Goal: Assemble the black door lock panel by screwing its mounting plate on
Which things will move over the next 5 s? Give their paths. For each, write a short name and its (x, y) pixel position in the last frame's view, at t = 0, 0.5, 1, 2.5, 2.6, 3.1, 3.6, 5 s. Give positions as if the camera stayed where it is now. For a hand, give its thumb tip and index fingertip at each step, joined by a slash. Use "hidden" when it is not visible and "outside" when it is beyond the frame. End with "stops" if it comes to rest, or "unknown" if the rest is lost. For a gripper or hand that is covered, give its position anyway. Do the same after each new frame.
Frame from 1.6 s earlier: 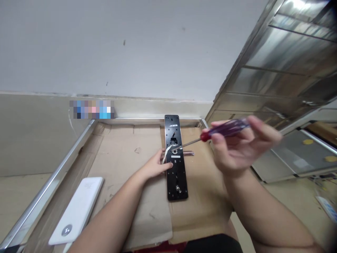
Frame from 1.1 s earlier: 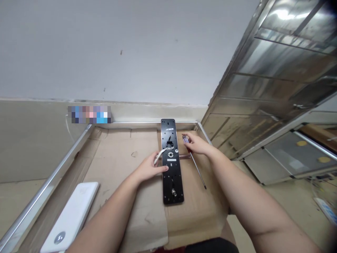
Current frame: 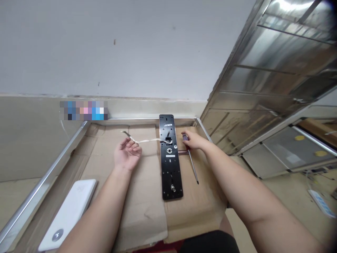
purple-handled screwdriver: (190, 156) (188, 142) (206, 131) (190, 177) stops
white wrapped cable: (142, 141) (157, 146) (159, 145) (162, 151) stops
left hand: (129, 139)/(128, 140) (157, 155)/(157, 150) (160, 153)/(161, 145) (168, 172)/(168, 149) stops
right hand: (184, 142)/(182, 134) (187, 129)/(187, 119) (218, 113)/(216, 116) (175, 193)/(173, 193) (175, 194)/(172, 193) (176, 193)/(173, 193) stops

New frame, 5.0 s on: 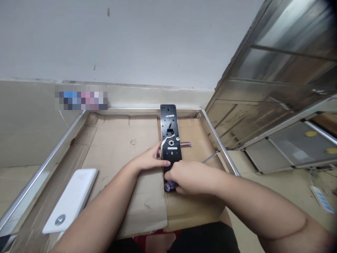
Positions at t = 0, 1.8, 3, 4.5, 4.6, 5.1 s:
black door lock panel: (171, 146) hidden (177, 151) stops
purple-handled screwdriver: (192, 170) (187, 149) (197, 148) (188, 154) (190, 153) (192, 154)
right hand: (179, 185)/(176, 184) (213, 151)/(192, 146) (224, 151)/(211, 140) (225, 156)/(198, 155) (224, 137)/(196, 163) (226, 133)/(194, 163)

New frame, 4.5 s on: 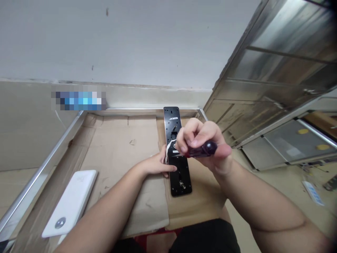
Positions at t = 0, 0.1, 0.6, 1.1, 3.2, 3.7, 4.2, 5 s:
black door lock panel: (176, 150) (176, 150) (177, 150) (177, 151) (179, 156) stops
purple-handled screwdriver: (191, 153) (192, 152) (194, 153) (192, 148) (195, 152) (196, 149) (197, 149) (202, 150)
left hand: (177, 169)/(175, 150) (177, 169)/(174, 149) (177, 170)/(174, 149) (177, 170)/(175, 150) (180, 177)/(179, 157) (174, 168)/(172, 145) (175, 167)/(174, 142) (176, 167)/(176, 159)
right hand: (226, 153)/(200, 153) (225, 135)/(198, 161) (226, 131)/(197, 161) (219, 150)/(188, 144) (245, 150)/(212, 147) (240, 135)/(207, 145) (237, 135)/(202, 151) (261, 137)/(223, 138)

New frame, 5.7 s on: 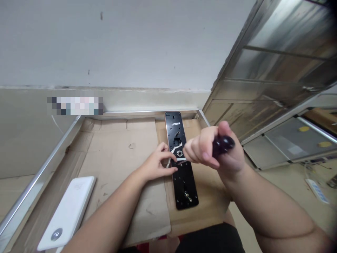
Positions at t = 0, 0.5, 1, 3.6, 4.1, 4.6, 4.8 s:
purple-handled screwdriver: (200, 153) (201, 149) (212, 144) (184, 152) stops
right hand: (238, 124)/(207, 157) (230, 116)/(203, 137) (278, 105)/(230, 130) unknown

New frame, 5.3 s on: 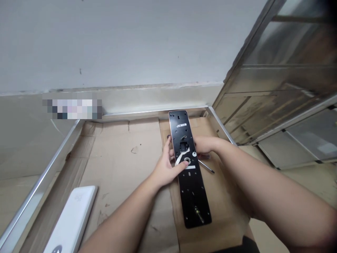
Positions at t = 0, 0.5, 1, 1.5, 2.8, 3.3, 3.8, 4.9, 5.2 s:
black door lock panel: (189, 165) (189, 167) (191, 179) (191, 179) (192, 178) (191, 178) stops
purple-handled screwdriver: (194, 156) (207, 134) (262, 73) (220, 54) (192, 82) (195, 83) (202, 80) (211, 82) (214, 82)
white wrapped cable: (179, 160) (180, 161) (181, 169) (181, 170) (180, 170) (180, 171) stops
left hand: (188, 163)/(170, 138) (188, 164)/(171, 139) (192, 174)/(175, 139) (192, 174)/(175, 139) (194, 181)/(174, 138) (195, 183)/(174, 138) stops
right hand: (190, 157)/(190, 155) (206, 141)/(205, 136) (231, 97)/(320, 24) (202, 68)/outside (181, 92)/(209, 30) (216, 46)/(214, 31) outside/(213, 47) outside/(242, 40) unknown

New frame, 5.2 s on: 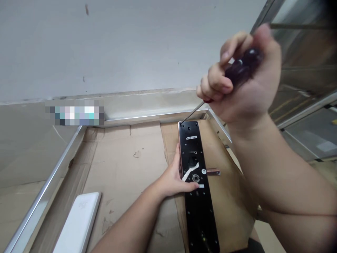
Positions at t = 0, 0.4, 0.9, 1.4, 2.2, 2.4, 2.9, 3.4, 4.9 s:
black door lock panel: (197, 183) (197, 183) (197, 183) (197, 183) (197, 184) (197, 184) (197, 184) (197, 184) (186, 170)
purple-handled screwdriver: (217, 90) (213, 85) (214, 86) (219, 95) (210, 106) (223, 96) (214, 132) hidden (199, 155)
white wrapped cable: (185, 176) (185, 176) (185, 176) (185, 176) (180, 187) (180, 187) (180, 187) (182, 172) (174, 162)
left hand: (200, 188)/(179, 142) (200, 188)/(179, 142) (200, 188)/(178, 142) (200, 188)/(179, 142) (171, 151)/(172, 145) (161, 147)/(162, 145) (177, 161)/(175, 151) (193, 184)/(188, 163) (185, 167)/(180, 149)
right hand: outside/(233, 62) outside/(233, 62) outside/(217, 64) unknown

